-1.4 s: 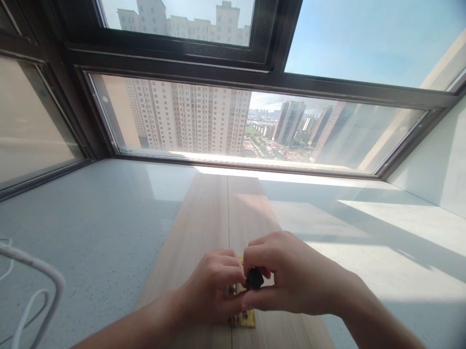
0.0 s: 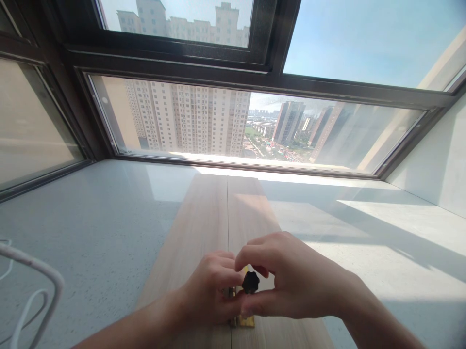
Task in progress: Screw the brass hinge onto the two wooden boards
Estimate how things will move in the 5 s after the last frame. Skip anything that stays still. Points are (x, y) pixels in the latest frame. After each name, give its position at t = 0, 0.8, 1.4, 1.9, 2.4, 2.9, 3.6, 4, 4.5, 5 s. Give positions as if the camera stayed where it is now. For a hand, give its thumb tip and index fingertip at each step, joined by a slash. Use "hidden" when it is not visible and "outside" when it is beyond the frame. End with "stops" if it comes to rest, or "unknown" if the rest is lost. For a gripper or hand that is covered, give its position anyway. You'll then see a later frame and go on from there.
small black-handled screwdriver: (250, 282) (253, 278) (250, 282) (254, 282) (254, 291) (252, 290) (253, 277) (255, 273) (258, 270) (258, 270)
left hand: (262, 306)/(251, 300) (260, 304)/(256, 300) (262, 310)/(254, 304) (261, 308)/(256, 303) (263, 312)/(255, 306) (258, 310)/(254, 312) (255, 296)/(251, 295) (243, 300)/(250, 292) (247, 294)/(243, 300) (246, 295)/(239, 299)
right hand: (243, 313)/(244, 288) (246, 303)/(251, 293) (243, 311)/(251, 286) (245, 310)/(252, 291) (253, 320)/(262, 302) (251, 318)/(263, 301) (246, 298)/(259, 286) (252, 292)/(264, 282) (256, 286)/(266, 278) (256, 286)/(265, 279)

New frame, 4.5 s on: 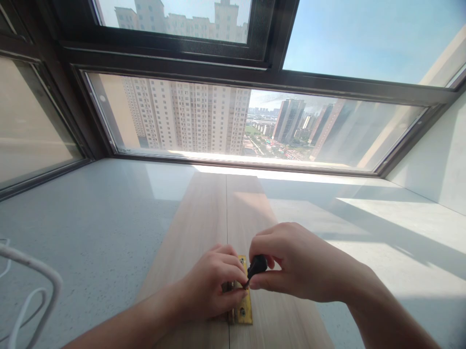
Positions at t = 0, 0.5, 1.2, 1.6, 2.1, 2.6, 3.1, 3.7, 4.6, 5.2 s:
left hand: (245, 292)/(241, 297) (245, 292)/(238, 297) (249, 293)/(242, 291) (250, 292)/(244, 293) (250, 289)/(245, 294) (253, 291)/(244, 295) stops
right hand: (254, 284)/(263, 275) (254, 284)/(263, 277) (256, 279)/(263, 274) (261, 281)/(266, 278) (259, 280)/(263, 279) (252, 284)/(267, 278) (249, 285)/(259, 282) (250, 290)/(250, 280) (253, 288)/(254, 284) (244, 293)/(262, 279)

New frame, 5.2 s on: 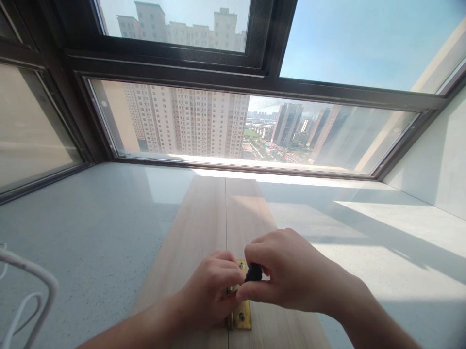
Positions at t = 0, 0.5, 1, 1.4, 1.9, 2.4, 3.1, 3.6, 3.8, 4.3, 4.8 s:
left hand: (255, 296)/(244, 301) (255, 294)/(249, 297) (254, 295)/(251, 297) (253, 295)/(250, 297) (255, 295)/(249, 297) (256, 296)/(246, 299) (255, 296)/(255, 295) (256, 299)/(252, 298) (253, 297)/(255, 299) (253, 297)/(255, 297) (254, 299)/(255, 294)
right hand: (242, 297)/(260, 283) (249, 289)/(249, 281) (252, 286)/(252, 284) (252, 289)/(250, 286) (249, 288)/(255, 285) (241, 299)/(259, 283) (247, 294)/(251, 289) (244, 299)/(249, 286) (250, 298)/(246, 290) (247, 299)/(248, 293) (243, 300)/(250, 293)

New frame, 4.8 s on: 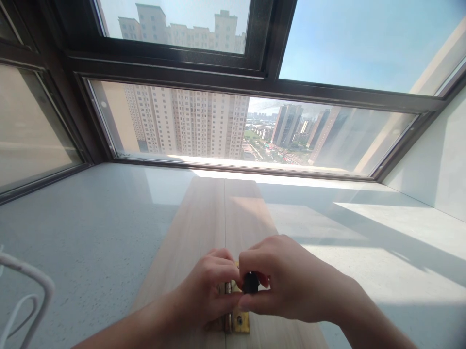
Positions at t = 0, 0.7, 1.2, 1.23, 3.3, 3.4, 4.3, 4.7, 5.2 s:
small black-handled screwdriver: (250, 284) (249, 280) (250, 282) (249, 282) (243, 267) (244, 274) (241, 277) (260, 243) (263, 241)
left hand: (252, 302)/(253, 296) (252, 301)/(250, 301) (249, 299)/(254, 299) (250, 300)/(252, 299) (241, 284)/(243, 282) unknown
right hand: (241, 303)/(248, 295) (245, 305)/(243, 293) (248, 300)/(246, 296) (246, 300)/(248, 296) (224, 280)/(231, 285) (242, 291)/(233, 288) (245, 286)/(254, 283) (260, 248)/(267, 249) (263, 245)/(270, 247)

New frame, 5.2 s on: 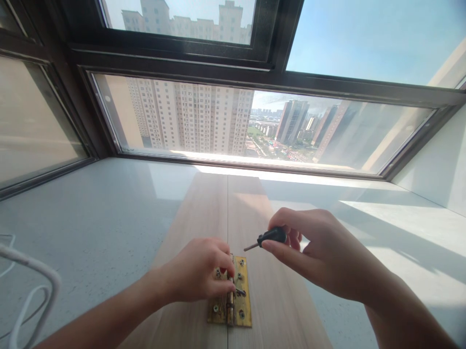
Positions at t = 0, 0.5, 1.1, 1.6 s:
small black-handled screwdriver: (267, 238) (268, 237) (263, 242) (253, 215)
left hand: (233, 289)/(234, 284) (235, 285)/(239, 286) (205, 257)/(210, 253) (192, 200)/(207, 204)
right hand: (267, 241)/(275, 243) (269, 244)/(277, 245) (263, 247)/(270, 247) (255, 216)/(258, 217)

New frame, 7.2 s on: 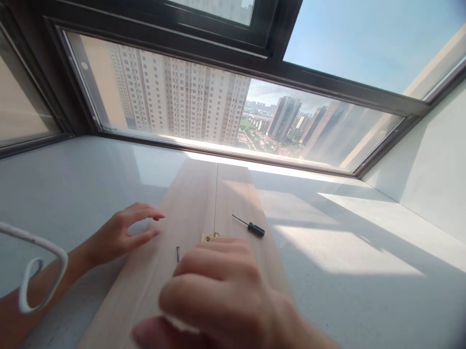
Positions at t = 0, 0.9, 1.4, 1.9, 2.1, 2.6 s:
small black-handled screwdriver: (250, 227) (252, 226) (262, 218) (265, 223) stops
dark metal screw: (178, 254) (179, 250) (214, 241) (224, 254) (228, 259) (225, 238)
left hand: (158, 228)/(163, 218) (178, 245)/(178, 253) (211, 240)/(216, 243) (230, 257)/(231, 259) (230, 259)/(231, 261) (224, 236)/(223, 238)
right hand: (172, 305)/(187, 311) (255, 230)/(257, 227) (265, 219)/(265, 220) stops

